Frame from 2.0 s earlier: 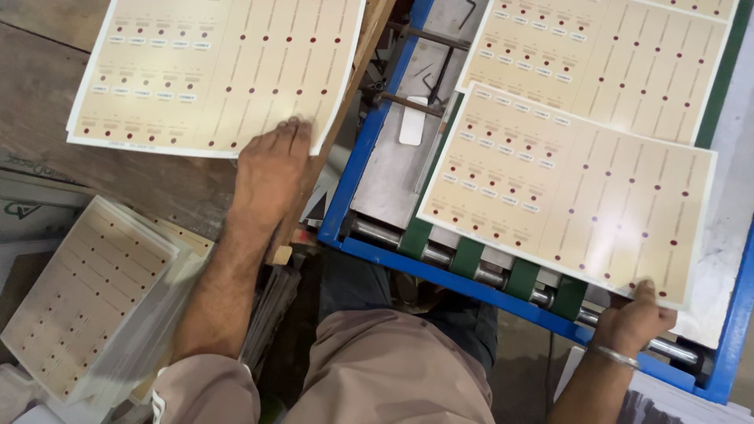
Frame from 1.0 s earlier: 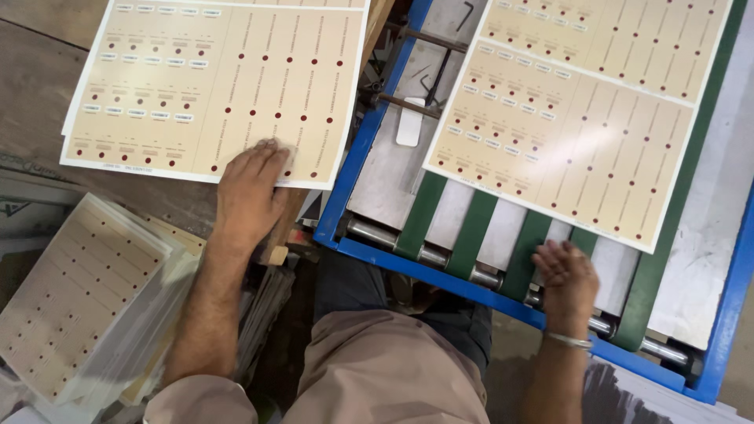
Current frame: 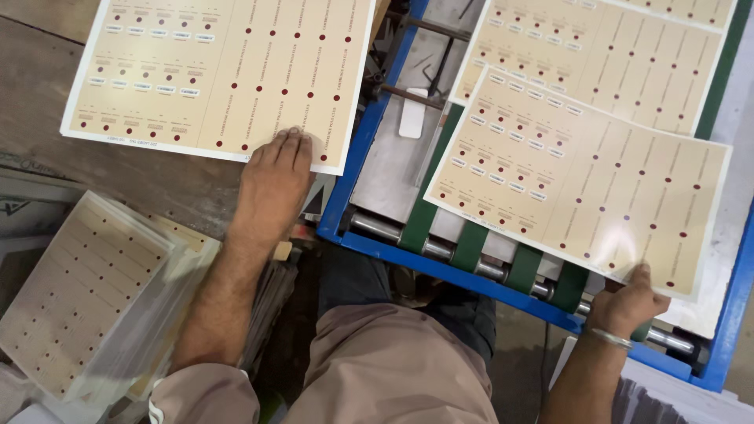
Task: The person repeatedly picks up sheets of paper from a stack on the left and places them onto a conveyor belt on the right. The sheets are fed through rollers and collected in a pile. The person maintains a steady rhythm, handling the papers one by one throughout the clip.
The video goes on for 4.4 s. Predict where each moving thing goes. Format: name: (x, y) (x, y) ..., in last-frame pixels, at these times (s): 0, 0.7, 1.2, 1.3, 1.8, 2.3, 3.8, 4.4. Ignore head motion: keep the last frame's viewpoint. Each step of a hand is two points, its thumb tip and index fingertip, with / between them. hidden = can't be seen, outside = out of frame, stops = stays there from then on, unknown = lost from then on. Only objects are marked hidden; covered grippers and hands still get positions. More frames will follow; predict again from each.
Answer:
beige printed sheet with red dots: (577, 179) (559, 165) (585, 132) (585, 132) (585, 132) (585, 132) (585, 132) hidden
beige printed sheet with red dots: (222, 68) (227, 83) (224, 74) (237, 89) (453, 160) (567, 205) (588, 109) (588, 109)
beige printed sheet with red dots: hidden hidden hidden (217, 52) (217, 52) (225, 77) (321, 145) (559, 187)
left hand: (310, 173)/(305, 137) (301, 179)/(307, 152) (290, 170)/(294, 137) (305, 175)/(310, 143) (374, 210)/(364, 167) (310, 183)/(316, 147) (404, 234)/(417, 202) (308, 166)/(307, 130)
right hand: (646, 265)/(655, 271) (626, 246)/(629, 235) (560, 246)/(551, 235) (525, 242)/(518, 227) (559, 230)/(575, 213) (635, 282)/(657, 276) (449, 248)/(443, 225) (639, 264)/(651, 265)

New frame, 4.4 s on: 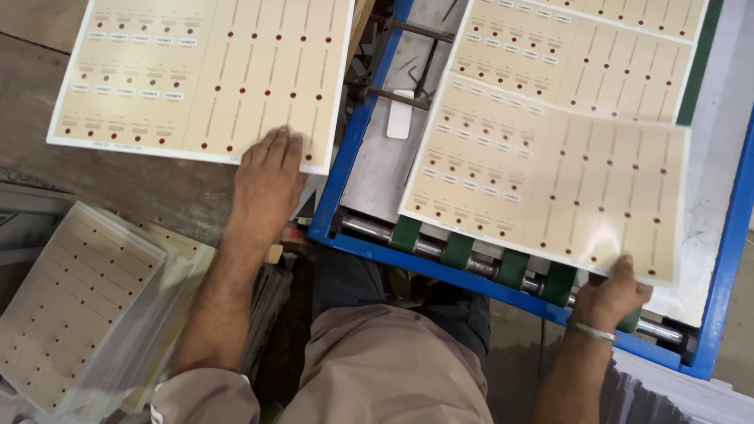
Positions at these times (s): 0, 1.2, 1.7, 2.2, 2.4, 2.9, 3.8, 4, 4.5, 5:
beige printed sheet with red dots: (544, 183) (558, 43) (558, 43) (558, 43) (558, 43) (558, 43) (558, 43) (558, 43) hidden hidden
beige printed sheet with red dots: (203, 65) (210, 83) (324, 141) (552, 168) (555, 188) (538, 183) (571, 55) stops
beige printed sheet with red dots: hidden hidden (203, 54) (209, 71) (218, 80) (219, 85) (318, 134) (365, 148) (558, 183) (537, 198)
beige printed sheet with red dots: hidden hidden hidden hidden hidden hidden (205, 56) (205, 56) (207, 65) (213, 77)
left hand: (301, 171)/(298, 136) (294, 182)/(295, 145) (412, 235)/(422, 203) (315, 177)/(306, 137) (300, 169)/(307, 147) (296, 175)/(307, 149) (407, 236)/(413, 198) (413, 247)/(412, 202) (305, 172)/(301, 137) (295, 172)/(302, 151)
right hand: (625, 257)/(637, 258) (565, 248)/(552, 238) (437, 235)/(430, 216) (626, 246)/(643, 240) (630, 271)/(646, 269) (616, 261)/(627, 251) (440, 244)/(432, 221) (479, 221)/(480, 214) (629, 268)/(644, 267) (614, 282)/(626, 279)

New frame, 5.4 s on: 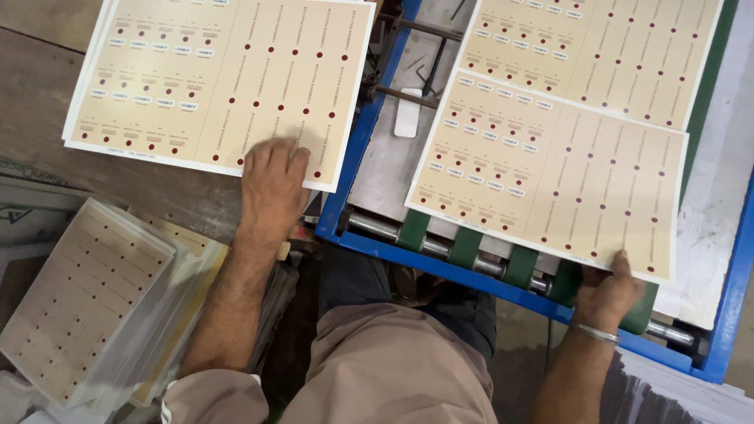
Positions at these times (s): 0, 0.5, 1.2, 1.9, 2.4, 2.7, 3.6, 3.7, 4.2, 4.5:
beige printed sheet with red dots: (548, 173) (609, 39) (609, 39) (609, 39) (609, 39) (609, 39) hidden hidden hidden hidden
beige printed sheet with red dots: (222, 85) (214, 79) (507, 156) (544, 196) (594, 62) stops
beige printed sheet with red dots: hidden hidden (206, 62) (212, 75) (260, 77) (268, 100) (535, 178) (559, 163) (555, 184) (543, 176)
beige printed sheet with red dots: hidden hidden hidden hidden hidden hidden (246, 59) (246, 59) (214, 62) (219, 74)
left hand: (300, 176)/(306, 152) (288, 169)/(293, 136) (340, 190)/(327, 146) (294, 166)/(306, 147) (300, 181)/(299, 147) (269, 180)/(261, 146) (393, 234)/(389, 197) (354, 202)/(343, 162) (302, 164)/(306, 139) (302, 172)/(299, 138)
right hand: (622, 252)/(625, 237) (516, 246)/(507, 235) (598, 240)/(614, 228) (621, 279)/(639, 279) (584, 277)/(581, 267) (561, 288)/(556, 276) (544, 245)/(541, 245) (605, 240)/(606, 246) (621, 266)/(641, 259) (616, 256)/(635, 248)

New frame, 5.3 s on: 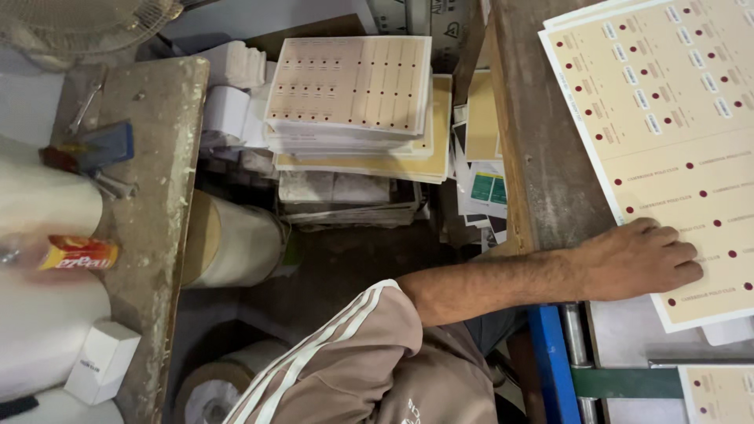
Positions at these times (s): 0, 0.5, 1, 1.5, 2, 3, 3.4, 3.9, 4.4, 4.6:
beige printed sheet with red dots: (689, 159) outside outside outside outside outside stops
left hand: (668, 271)/(692, 264) (687, 334)/(730, 333) (658, 309)/(701, 274) (653, 256)/(700, 255) (627, 255)/(687, 246) (661, 269)/(704, 241) (662, 252)/(697, 246) (648, 241)/(697, 240) (624, 244)/(672, 235) (624, 242)/(674, 234)

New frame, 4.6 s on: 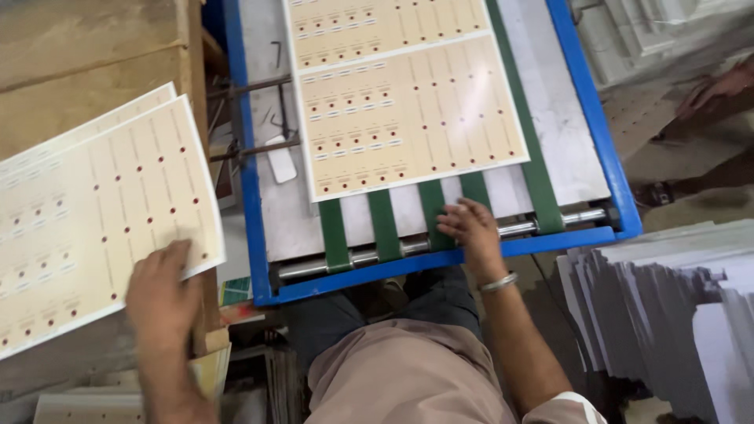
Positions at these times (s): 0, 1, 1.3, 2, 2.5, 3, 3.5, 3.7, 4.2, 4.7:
beige printed sheet with red dots: (88, 224) (446, 145) (430, 164) (420, 138) (347, 47) stops
beige printed sheet with red dots: hidden (75, 203) (51, 213) (66, 207) (154, 216) (362, 170) (431, 169) (417, 172) (416, 149) (339, 42)
beige printed sheet with red dots: hidden hidden hidden hidden (66, 200) (66, 200) (52, 209) (54, 212) (72, 210) (112, 223)
left hand: (191, 275)/(184, 243) (212, 251)/(203, 220) (197, 254)/(197, 228) (207, 259)/(197, 225) (266, 264)/(266, 229) (240, 256)/(214, 228) (203, 256)/(199, 232) (203, 262)/(200, 232) (205, 257)/(202, 226) (243, 267)/(242, 228)
right hand: (461, 207)/(458, 199) (547, 187)/(556, 183) (535, 201)/(541, 190) (505, 193)/(499, 189) (376, 247)/(367, 225) (478, 190)/(480, 188) (539, 213)/(547, 208) (528, 207)/(532, 199) (508, 199)/(501, 192) (404, 236)/(394, 223)

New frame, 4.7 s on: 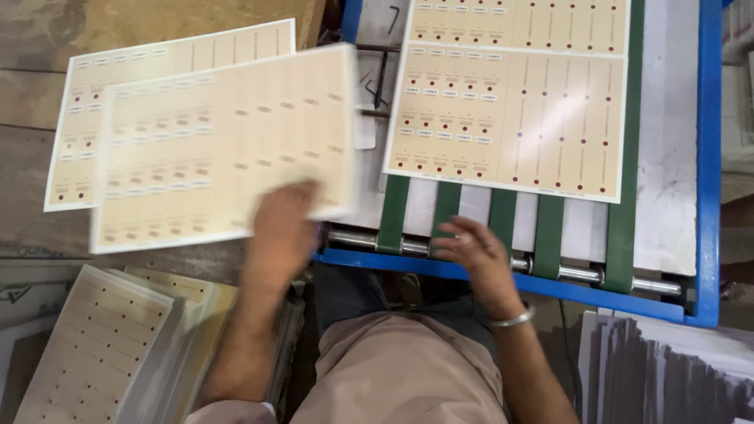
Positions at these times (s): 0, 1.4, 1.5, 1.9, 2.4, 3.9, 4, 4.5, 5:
beige printed sheet with red dots: (224, 151) (490, 172) (491, 169) (478, 19) stops
beige printed sheet with red dots: (174, 115) (179, 131) (182, 133) (183, 132) (299, 166) (482, 149) (475, 130) stops
beige printed sheet with red dots: hidden hidden hidden hidden (178, 111) (187, 131) (183, 129) (306, 163) (511, 170)
left hand: (305, 222)/(315, 186) (268, 201)/(270, 169) (267, 201)/(272, 170) (265, 207)/(271, 174) (401, 246)/(398, 206) (281, 210)/(285, 181) (272, 206)/(275, 176) (416, 257)/(414, 225) (282, 195)/(273, 164)
right hand: (463, 236)/(454, 220) (593, 237)/(605, 227) (595, 229)/(598, 219) (554, 236)/(544, 227) (422, 237)/(415, 217) (574, 230)/(565, 222) (557, 236)/(547, 230) (431, 226)/(423, 218) (603, 232)/(614, 230)

